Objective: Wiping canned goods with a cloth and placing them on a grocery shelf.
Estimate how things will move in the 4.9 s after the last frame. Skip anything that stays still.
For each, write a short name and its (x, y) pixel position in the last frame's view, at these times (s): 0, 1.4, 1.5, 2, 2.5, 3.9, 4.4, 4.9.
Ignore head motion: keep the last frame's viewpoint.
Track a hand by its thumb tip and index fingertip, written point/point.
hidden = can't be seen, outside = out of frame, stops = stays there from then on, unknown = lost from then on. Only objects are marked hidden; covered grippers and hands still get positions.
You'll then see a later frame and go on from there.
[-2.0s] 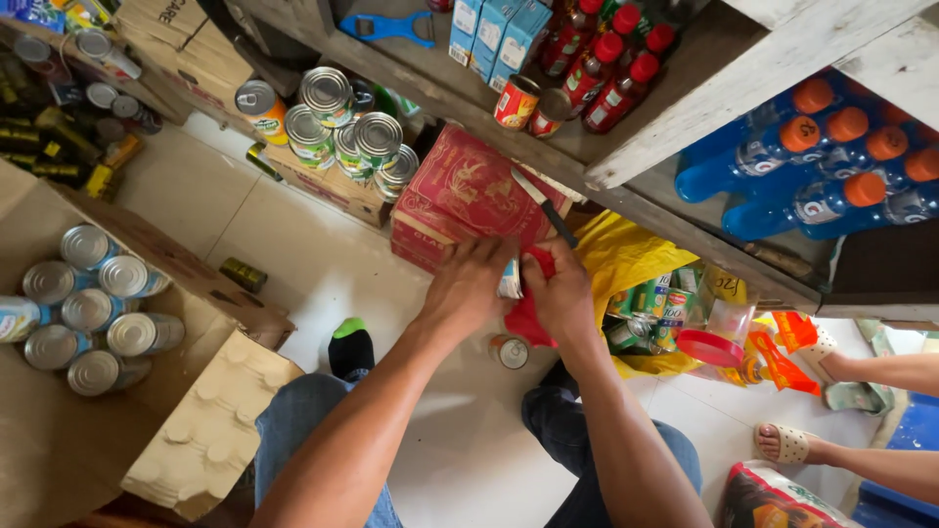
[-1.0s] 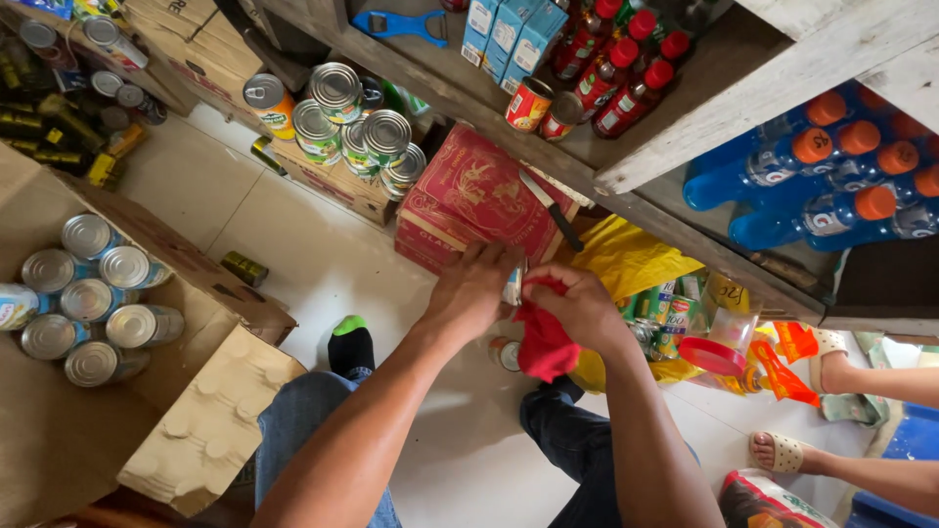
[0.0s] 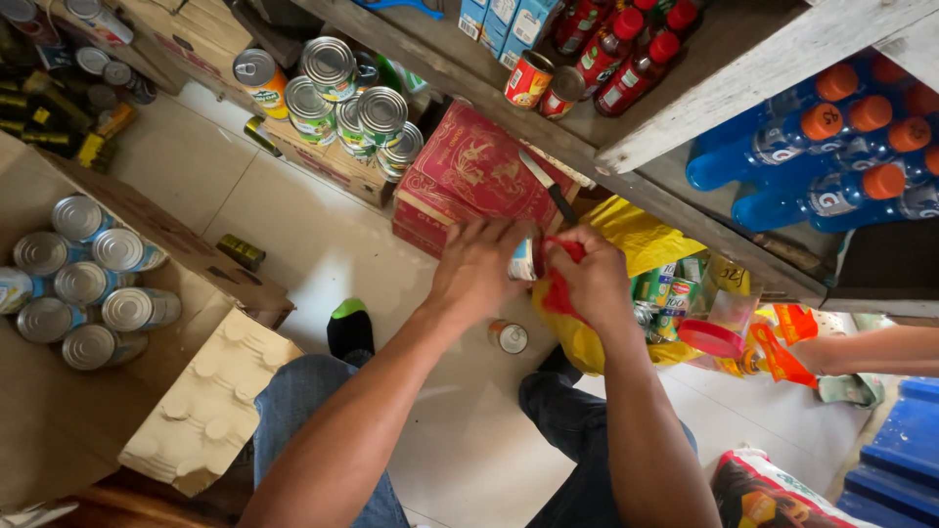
red cloth: (560, 279) (514, 291) (508, 307) (504, 300) (514, 271) (517, 289) (532, 316) (524, 323)
small blue and white milk can: (519, 258) (482, 214) (484, 221) (479, 218) (483, 221) (481, 207) (516, 255) (535, 259)
left hand: (524, 284)/(529, 226) (485, 188)/(472, 200) (489, 197)/(472, 208) (481, 192)/(469, 205) (479, 195)/(481, 207) (479, 182)/(472, 187) (507, 225)/(528, 230) (533, 223)/(538, 244)
right hand: (548, 253)/(552, 247) (500, 264)/(506, 251) (501, 260)/(509, 248) (500, 254)/(506, 243) (503, 250)/(511, 244) (503, 249)/(507, 242) (561, 235)/(554, 219) (533, 250)/(547, 242)

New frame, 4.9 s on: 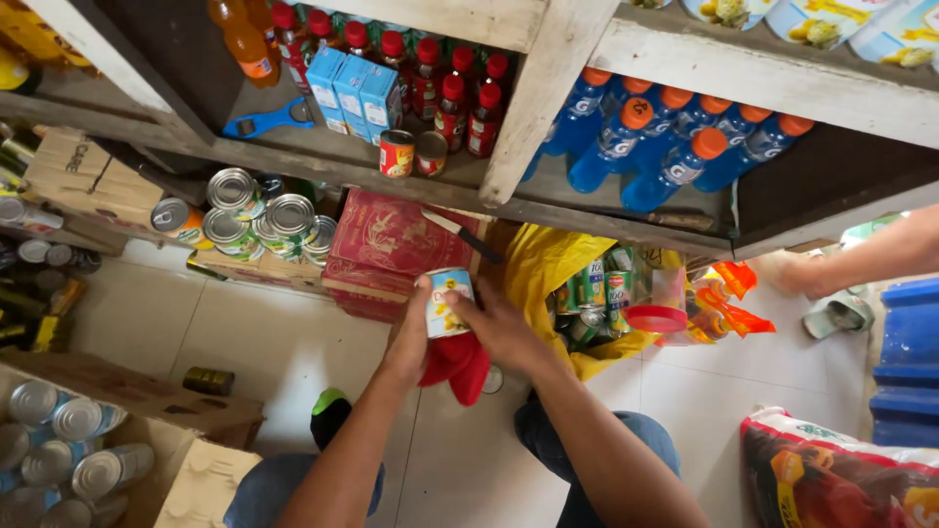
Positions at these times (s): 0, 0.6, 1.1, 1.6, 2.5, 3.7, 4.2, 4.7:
red cloth: (456, 362) (427, 364) (436, 320) (485, 380) (638, 228) (590, 112) (605, 109) (617, 79)
small blue and white milk can: (449, 302) (444, 292) (461, 285) (535, 286) (780, 127) outside outside outside
left hand: (431, 272)/(451, 287) (411, 273)/(426, 297) (441, 282)/(442, 287) (511, 312)/(507, 274) (696, 167)/(717, 109) outside outside outside
right hand: (436, 297)/(462, 282) (473, 324)/(458, 284) (459, 280)/(471, 262) (525, 312)/(538, 276) (685, 206)/(767, 115) outside outside outside

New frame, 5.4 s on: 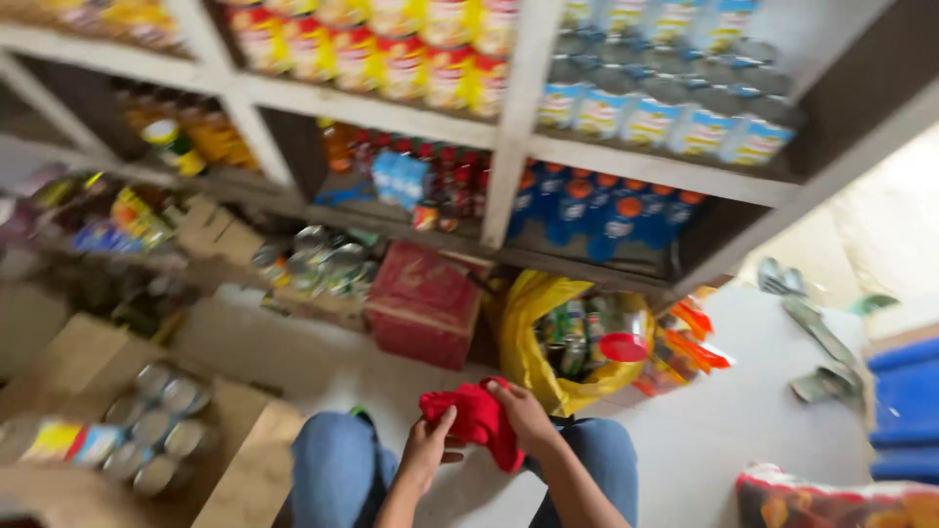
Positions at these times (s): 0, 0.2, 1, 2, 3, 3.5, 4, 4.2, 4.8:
red cloth: (474, 418) (470, 417) (460, 428) (469, 446) (509, 394) (478, 404) (477, 401) (475, 396) (462, 407)
small blue and white milk can: (191, 439) (191, 439) (191, 439) (186, 442) (478, 376) (458, 364) (462, 358) (459, 360) (449, 363)
left hand: (451, 410)/(459, 417) (448, 416)/(447, 401) (241, 439)/(210, 454) (209, 433)/(157, 449) (480, 346)/(485, 352) (456, 346)/(454, 356) (454, 341)/(458, 347) (452, 343)/(455, 345) (440, 342)/(451, 348)
right hand: (496, 385)/(484, 388) (490, 388)/(478, 391) (466, 411)/(461, 409) (475, 429)/(476, 411) (490, 376)/(528, 338) (464, 411)/(471, 390) (468, 410)/(472, 381) (465, 396)/(475, 369) (451, 414)/(459, 383)

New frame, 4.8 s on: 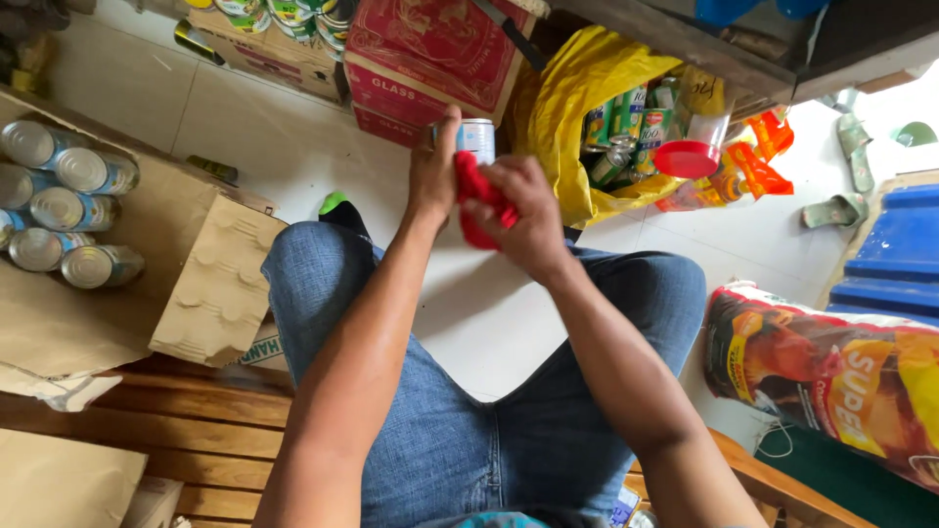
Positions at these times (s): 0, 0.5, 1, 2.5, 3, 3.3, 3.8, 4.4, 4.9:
red cloth: (480, 199) (502, 192) (523, 184) (514, 192) (525, 188) (510, 214) stops
small blue and white milk can: (468, 142) (475, 169) (492, 178) (481, 183) (489, 182) (474, 177) (490, 185) stops
left hand: (461, 108)/(465, 127) (481, 124)/(469, 143) (509, 136)/(494, 153) (480, 139)/(485, 145) (500, 137)/(490, 145) (480, 133)/(466, 142) (497, 131)/(493, 144) (508, 136)/(498, 146) (504, 142)/(491, 155)
right hand: (465, 207)/(480, 169) (491, 194)/(500, 172) (513, 174)/(530, 151) (512, 167)/(520, 142) (520, 165)/(533, 146) (499, 188)/(509, 161) (512, 180)/(522, 164) (513, 175)/(525, 169) (514, 172)/(523, 164)

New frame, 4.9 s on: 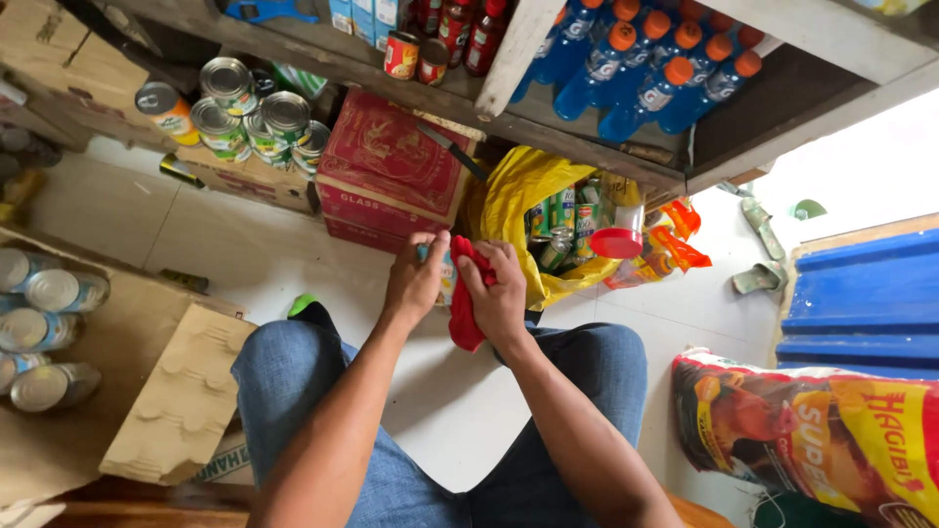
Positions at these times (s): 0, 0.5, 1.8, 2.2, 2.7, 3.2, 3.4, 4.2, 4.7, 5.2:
red cloth: (467, 293) (470, 296) (474, 300) (483, 285) (461, 301) (450, 302) (476, 282) (470, 293) (471, 288) (458, 304)
small blue and white milk can: (439, 274) (437, 266) (438, 263) (450, 286) (433, 267) (427, 254) (447, 271) (435, 261) (439, 277) (426, 260)
left hand: (451, 232)/(442, 242) (414, 226)/(444, 228) (420, 224)/(436, 232) (465, 247)/(464, 257) (444, 230)/(444, 246) (426, 219)/(428, 236) (461, 232)/(455, 244) (429, 219)/(439, 234) (451, 230)/(448, 246) (435, 222)/(432, 233)
right hand: (460, 258)/(468, 250) (467, 255)/(477, 253) (460, 267)/(475, 261) (472, 254)/(486, 250) (442, 274)/(457, 267) (433, 289)/(448, 278) (469, 249)/(479, 248) (462, 263)/(472, 257) (459, 256)/(473, 248) (435, 280)/(451, 261)

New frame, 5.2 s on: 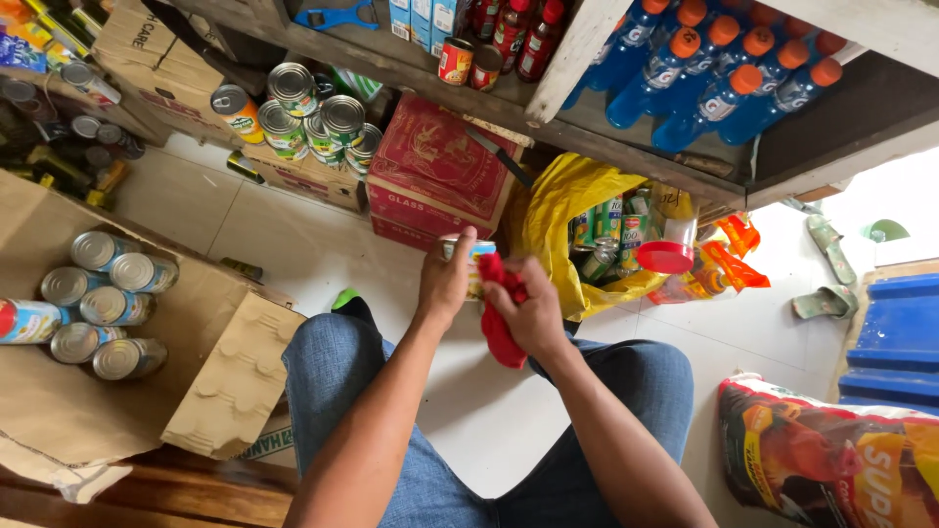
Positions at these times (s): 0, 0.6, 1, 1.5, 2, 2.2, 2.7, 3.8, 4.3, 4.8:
red cloth: (500, 311) (496, 303) (507, 294) (497, 302) (485, 309) (506, 293) (511, 298) (523, 291) (516, 305) (501, 318)
small blue and white milk can: (472, 265) (475, 264) (479, 272) (473, 271) (465, 256) (481, 278) (488, 277) (499, 273) (493, 277) (477, 263)
left hand: (485, 230)/(478, 240) (477, 226)/(482, 246) (491, 233)/(485, 247) (479, 226)/(482, 248) (457, 224)/(459, 245) (488, 239)/(491, 258) (501, 238)/(495, 254) (513, 233)/(499, 247) (515, 235)/(504, 253) (489, 225)/(482, 250)
right hand: (480, 286)/(496, 269) (492, 281)/(492, 258) (510, 261)/(508, 237) (496, 269)/(499, 247) (476, 282)/(478, 258) (505, 259)/(508, 234) (510, 261)/(516, 237) (526, 253)/(533, 228) (515, 269)/(525, 249) (492, 279)/(503, 270)

